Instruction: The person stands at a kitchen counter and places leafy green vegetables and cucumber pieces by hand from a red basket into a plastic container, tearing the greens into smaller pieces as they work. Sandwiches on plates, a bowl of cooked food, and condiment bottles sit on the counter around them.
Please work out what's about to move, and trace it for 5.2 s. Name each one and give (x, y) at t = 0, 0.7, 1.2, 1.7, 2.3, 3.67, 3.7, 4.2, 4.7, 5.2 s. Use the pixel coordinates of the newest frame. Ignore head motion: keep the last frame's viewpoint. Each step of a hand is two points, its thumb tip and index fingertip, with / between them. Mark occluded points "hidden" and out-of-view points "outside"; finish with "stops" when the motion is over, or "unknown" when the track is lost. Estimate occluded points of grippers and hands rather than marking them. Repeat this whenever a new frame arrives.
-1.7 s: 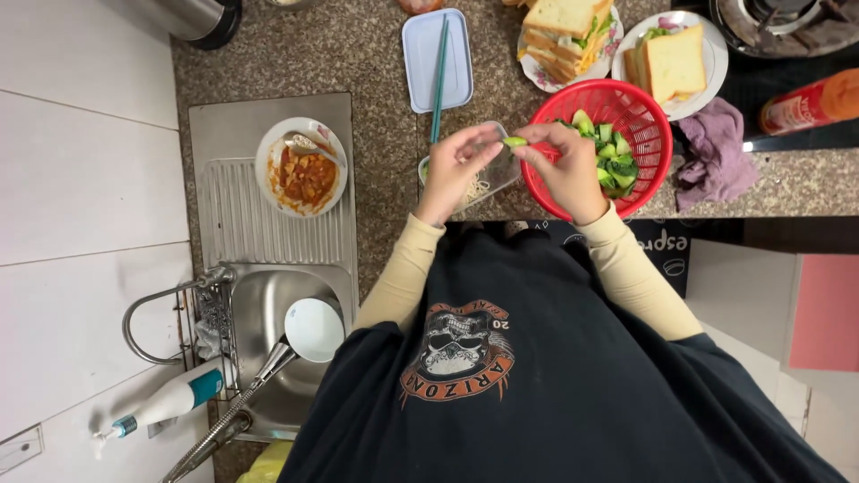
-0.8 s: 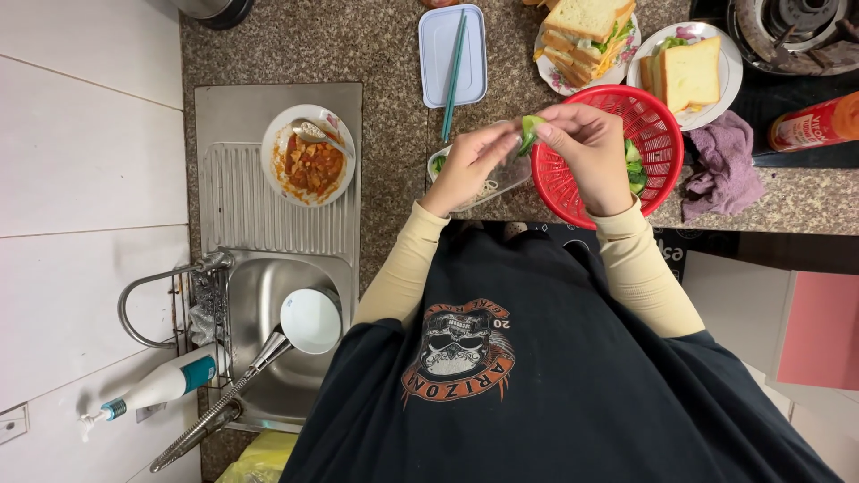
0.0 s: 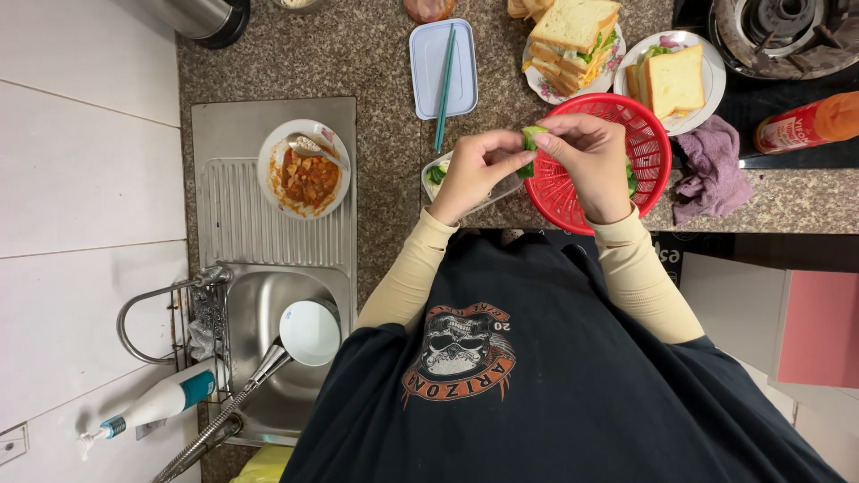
bok choy piece: (530, 142) (518, 148) (519, 149) (503, 148) (437, 167) stops
left hand: (528, 159)/(529, 149) (516, 156)/(523, 149) (514, 162)/(517, 142) (495, 153)/(497, 139) (430, 176)/(424, 171) (420, 179)/(417, 171) (421, 180)/(418, 172) (424, 177)/(421, 170) (442, 144)/(440, 136) (585, 151)/(593, 127)
right hand: (539, 138)/(541, 125) (533, 152)/(525, 144) (525, 155)/(524, 140) (510, 161)/(507, 143) (450, 162)/(452, 154) (444, 185)/(444, 177) (444, 188)/(444, 179) (490, 149)/(489, 139) (579, 156)/(588, 155) (612, 135)/(610, 144)

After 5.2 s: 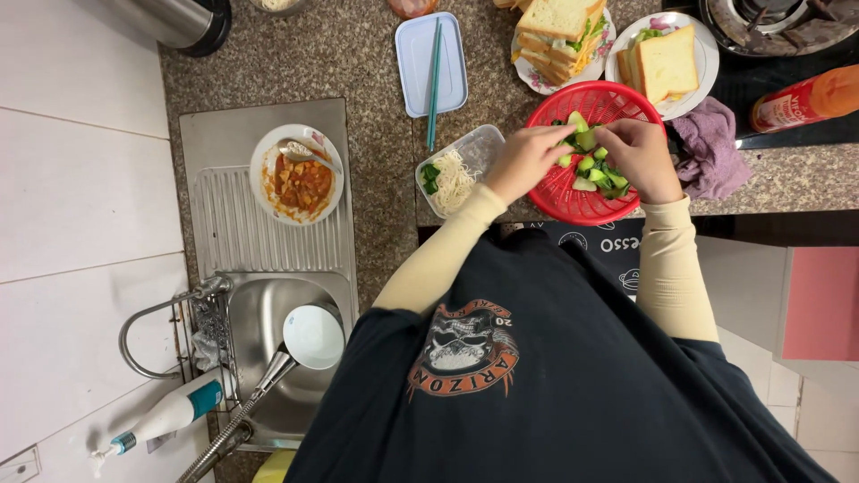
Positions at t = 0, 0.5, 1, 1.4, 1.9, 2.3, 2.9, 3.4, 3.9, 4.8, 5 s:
bok choy piece: hidden (593, 152) (594, 157) (588, 148) (532, 153) (512, 145) (503, 154) (507, 149) (506, 150) (452, 169) (432, 168)
left hand: (572, 150)/(578, 126) (583, 165)/(593, 151) (574, 149)/(581, 140) (533, 138)/(542, 144) (522, 140)/(532, 136) (509, 150)/(514, 126) (503, 157)/(510, 149) (501, 150)/(505, 142) (503, 155)/(508, 133) (456, 172)/(464, 179) (436, 177)/(441, 173)
right hand: (598, 132)/(597, 141) (595, 161)/(595, 155) (595, 160)/(594, 154) (590, 152)/(593, 135) (541, 143)/(538, 132) (523, 144)/(520, 128) (521, 150)/(513, 143) (530, 156)/(513, 149) (519, 153)/(512, 136) (477, 165)/(458, 164) (463, 158)/(449, 131)

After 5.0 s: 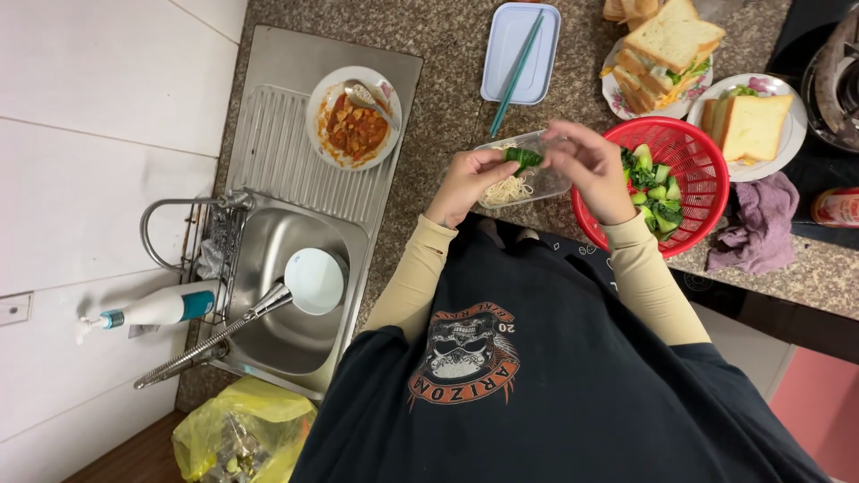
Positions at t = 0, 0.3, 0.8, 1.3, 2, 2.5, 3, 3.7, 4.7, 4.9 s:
bok choy piece: (523, 158) (510, 156) (496, 167) (490, 192) stops
bok choy piece: hidden hidden hidden hidden hidden (654, 161) (675, 155) (590, 156) (577, 153) (571, 158)
left hand: (514, 168)/(519, 166) (502, 169)/(507, 146) (500, 177)/(495, 152) (481, 182)/(476, 165) (488, 182)/(485, 173) (496, 152)/(495, 145) (510, 139)/(510, 133) (586, 157)/(592, 149) (575, 165)/(583, 155) (567, 160)/(576, 151)
right hand: (554, 158)/(551, 127) (514, 166)/(510, 147) (508, 174)/(504, 162) (495, 190)/(496, 182) (507, 197)/(499, 192) (667, 164)/(667, 158) (679, 148)/(685, 147) (605, 155)/(608, 143) (593, 163)/(596, 156) (590, 164)/(609, 136)

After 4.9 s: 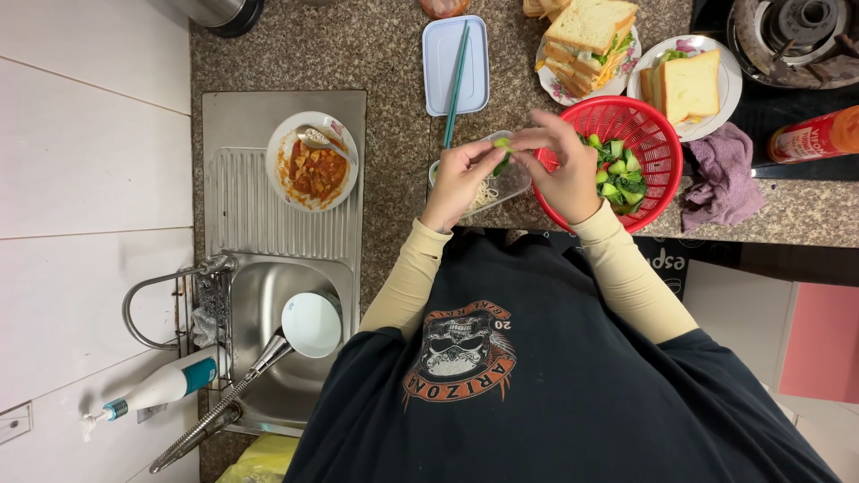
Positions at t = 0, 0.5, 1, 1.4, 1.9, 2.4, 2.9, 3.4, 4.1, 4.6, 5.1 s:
bok choy piece: (502, 152) (506, 145) (503, 147) (513, 144) (491, 146) (455, 160) (449, 198) stops
bok choy piece: hidden hidden hidden hidden hidden hidden hidden hidden (581, 175) (574, 137) (518, 158)
left hand: (500, 154)/(508, 144) (503, 156)/(506, 148) (506, 162)/(505, 154) (510, 174)/(510, 162) (490, 157)/(496, 149) (456, 168)/(456, 146) (423, 188)/(415, 170) (428, 186)/(423, 171) (454, 161)/(452, 147) (558, 162)/(563, 124) (510, 160)/(512, 142)
right hand: (519, 153)/(526, 125) (518, 149)/(515, 139) (515, 151)/(514, 141) (523, 144)/(522, 134) (515, 155)/(503, 149) (466, 163)/(464, 153) (456, 206)/(456, 196) (466, 205)/(459, 207) (578, 167)/(589, 164) (580, 146)/(576, 136) (527, 161)/(523, 144)

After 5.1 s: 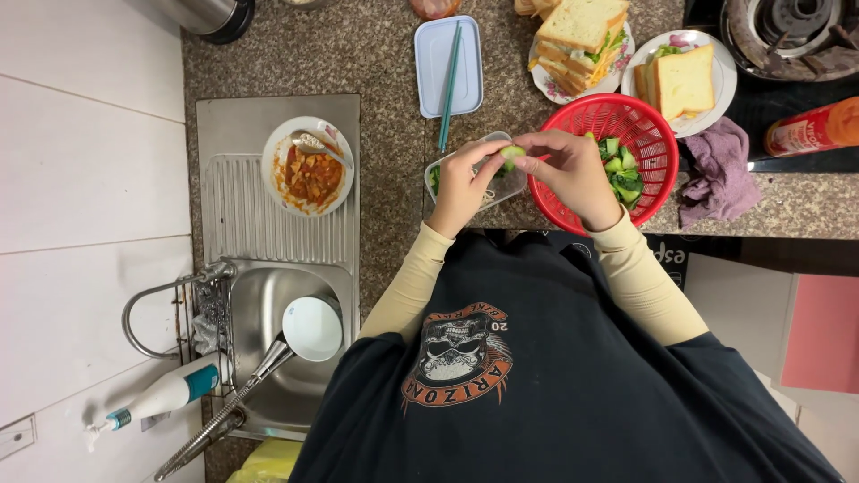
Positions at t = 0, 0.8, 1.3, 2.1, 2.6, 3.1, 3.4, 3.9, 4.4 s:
bok choy piece: (511, 157) (495, 164) (495, 163) (464, 161) (422, 170) (436, 188) (441, 181) (447, 177) (449, 183)
left hand: (504, 158)/(505, 140) (492, 167)/(497, 145) (494, 175)/(501, 157) (465, 169)/(463, 145) (434, 177)/(432, 157) (447, 197)/(440, 174) (431, 191)/(426, 175) (429, 184)/(424, 173) (439, 177)/(437, 169)
right hand: (520, 160)/(517, 142) (505, 170)/(504, 149) (506, 167)/(504, 152) (482, 166)/(474, 146) (447, 180)/(440, 167) (459, 195)/(455, 186) (457, 199)/(454, 188) (454, 189)/(456, 183) (464, 179)/(464, 170)

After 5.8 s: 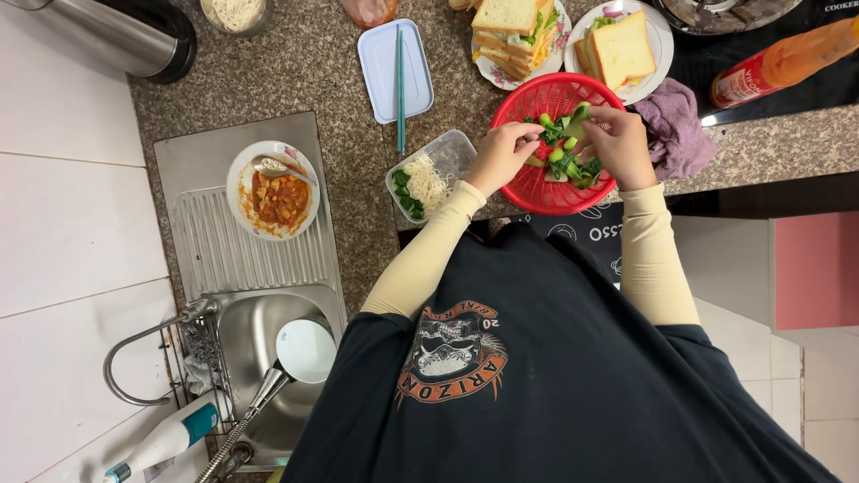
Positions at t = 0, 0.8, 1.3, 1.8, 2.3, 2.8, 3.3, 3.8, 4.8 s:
bok choy piece: (548, 126) (527, 124) (520, 112) (519, 120) (515, 123) (514, 129) (512, 130) (506, 122) (411, 170)
left hand: (537, 144)/(541, 128) (514, 114)/(513, 107) (516, 114)/(520, 101) (508, 114)/(514, 98) (513, 127)/(517, 102) (503, 127)/(514, 107) (510, 136)/(516, 113) (503, 138)/(509, 115) (400, 177)/(395, 157)
right hand: (583, 123)/(576, 115) (550, 146)/(542, 141) (528, 118)/(526, 102) (534, 119)/(525, 103) (527, 121)/(528, 103) (526, 126)/(523, 115) (521, 130)/(517, 111) (514, 131)/(515, 121) (419, 174)/(414, 161)

